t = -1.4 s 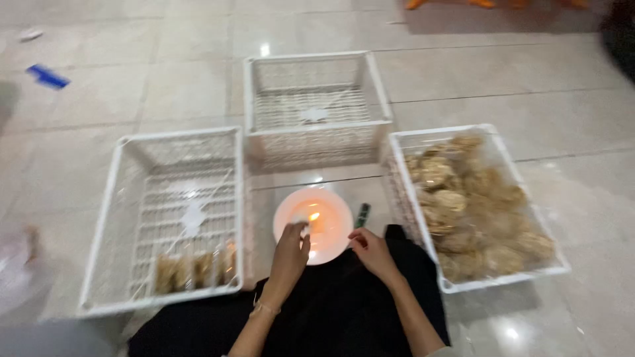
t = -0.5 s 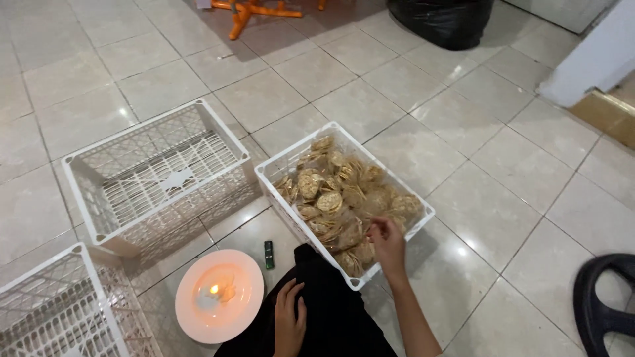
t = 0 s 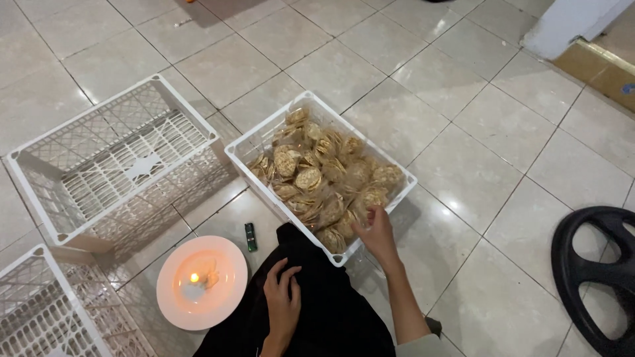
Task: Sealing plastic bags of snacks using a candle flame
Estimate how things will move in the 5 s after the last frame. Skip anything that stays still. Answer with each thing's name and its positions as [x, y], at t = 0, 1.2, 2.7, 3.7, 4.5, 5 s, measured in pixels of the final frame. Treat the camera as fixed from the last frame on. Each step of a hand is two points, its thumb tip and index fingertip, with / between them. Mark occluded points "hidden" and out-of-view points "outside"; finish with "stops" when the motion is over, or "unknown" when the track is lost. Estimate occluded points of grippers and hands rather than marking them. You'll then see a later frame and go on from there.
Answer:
clear plastic bag of round crackers: [350, 222] [337, 248] [373, 289] [373, 290] [365, 305] [367, 302]
left hand: [292, 279]/[299, 267] [338, 260]/[316, 219] [359, 267]/[367, 268] [350, 277]/[347, 274] [336, 274]/[334, 273] [335, 270]/[334, 272]
right hand: [352, 220]/[366, 209] [351, 245]/[341, 228] [393, 268]/[386, 265] [402, 283]/[400, 279] [375, 288]/[379, 291] [385, 281]/[390, 284]

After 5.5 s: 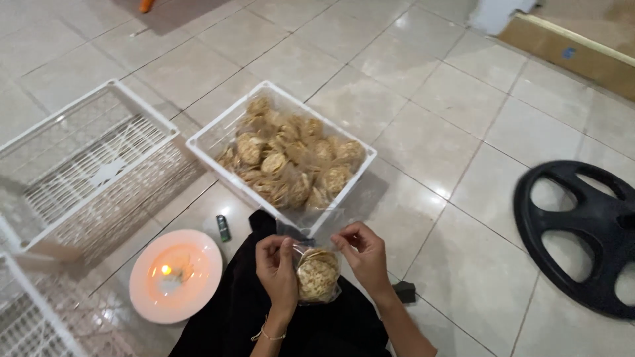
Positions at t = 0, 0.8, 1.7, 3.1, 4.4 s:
clear plastic bag of round crackers: [317, 272] [287, 269] [256, 273] [250, 279] [257, 275]
left hand: [285, 241]/[284, 244] [258, 239]/[257, 242] [237, 242]/[237, 244] [236, 247]/[238, 248] [238, 249]/[242, 249]
right hand: [334, 236]/[339, 239] [309, 230]/[310, 215] [282, 231]/[272, 226] [281, 234]/[267, 240] [290, 234]/[290, 231]

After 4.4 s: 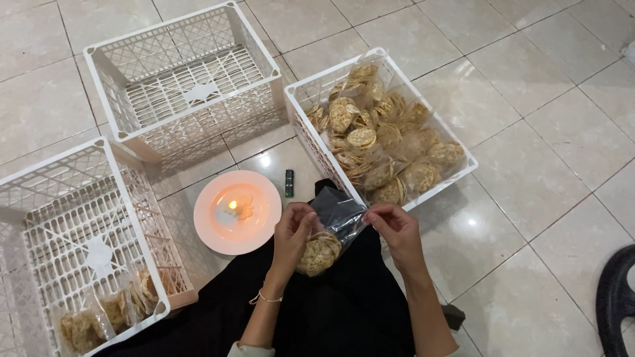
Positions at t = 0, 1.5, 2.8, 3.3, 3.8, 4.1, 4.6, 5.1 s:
clear plastic bag of round crackers: [323, 243] [323, 253] [329, 265] [341, 266] [363, 261] [365, 259] [391, 237] [397, 237]
left hand: [313, 211]/[315, 213] [321, 213]/[328, 216] [335, 222]/[340, 228] [342, 223]/[340, 228] [350, 219]/[354, 224] [346, 220]/[351, 222] [377, 221]/[377, 215] [391, 201]/[391, 207]
right hand: [369, 216]/[368, 213] [364, 237]/[364, 228] [365, 244]/[364, 246] [392, 245]/[390, 245] [422, 238]/[417, 244] [387, 250]/[384, 230] [424, 226]/[402, 229] [455, 228]/[459, 211]

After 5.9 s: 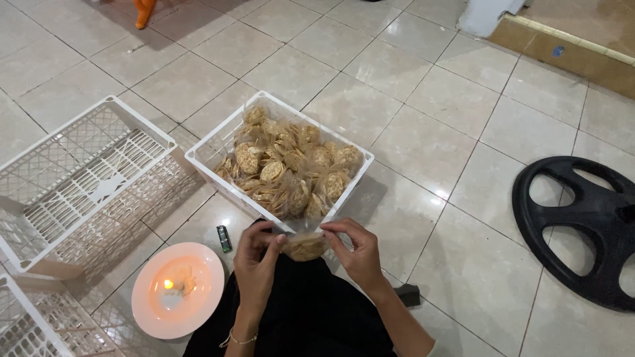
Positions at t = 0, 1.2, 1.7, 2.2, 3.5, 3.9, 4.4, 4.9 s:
clear plastic bag of round crackers: [305, 244] [236, 267] [196, 313] [206, 333] [210, 329] [207, 330] [208, 327] [209, 326]
left hand: [281, 236]/[271, 224] [210, 266]/[209, 256] [169, 318]/[175, 309] [183, 339]/[190, 336] [197, 332]/[206, 325] [199, 323]/[207, 324] [192, 319]/[199, 324] [199, 317]/[203, 322]
right hand: [325, 233]/[320, 227] [258, 237]/[254, 235] [214, 276]/[207, 272] [206, 304]/[197, 304] [209, 316]/[206, 317] [206, 319]/[198, 320] [211, 306]/[205, 301] [209, 305]/[204, 298]

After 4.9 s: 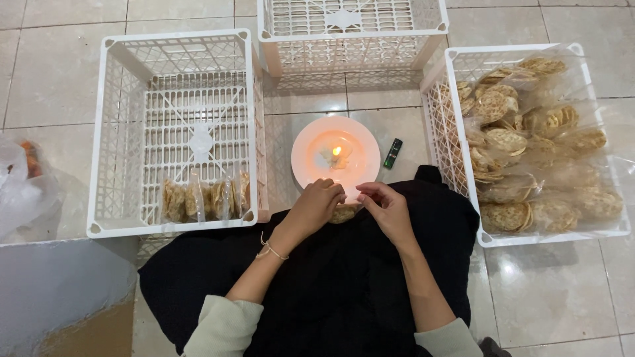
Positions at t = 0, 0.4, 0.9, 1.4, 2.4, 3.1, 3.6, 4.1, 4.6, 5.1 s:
left hand: [344, 197]/[341, 202] [345, 194]/[342, 203] [347, 194]/[346, 203] [343, 194]/[343, 201] [349, 191]/[344, 196] [341, 192]/[344, 202] [349, 201]/[346, 196] [345, 196]/[344, 195] [348, 194]/[347, 193] [346, 193]/[349, 185]

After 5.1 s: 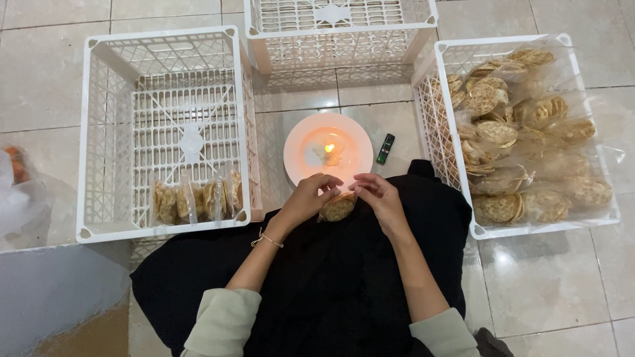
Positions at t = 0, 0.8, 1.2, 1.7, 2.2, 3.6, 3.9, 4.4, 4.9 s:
left hand: [339, 191]/[341, 183] [340, 190]/[344, 185] [341, 188]/[343, 188] [344, 187]/[345, 190] [346, 187]/[344, 191] [331, 190]/[329, 192] [329, 189]/[332, 192] [329, 193]/[336, 192] [335, 197]/[336, 197]
right hand: [352, 188]/[352, 175] [353, 185]/[354, 179] [354, 184]/[355, 178] [354, 187]/[355, 179] [355, 185]/[355, 177] [357, 184]/[357, 178] [360, 186]/[353, 184] [344, 196]/[346, 186] [340, 202]/[338, 194]

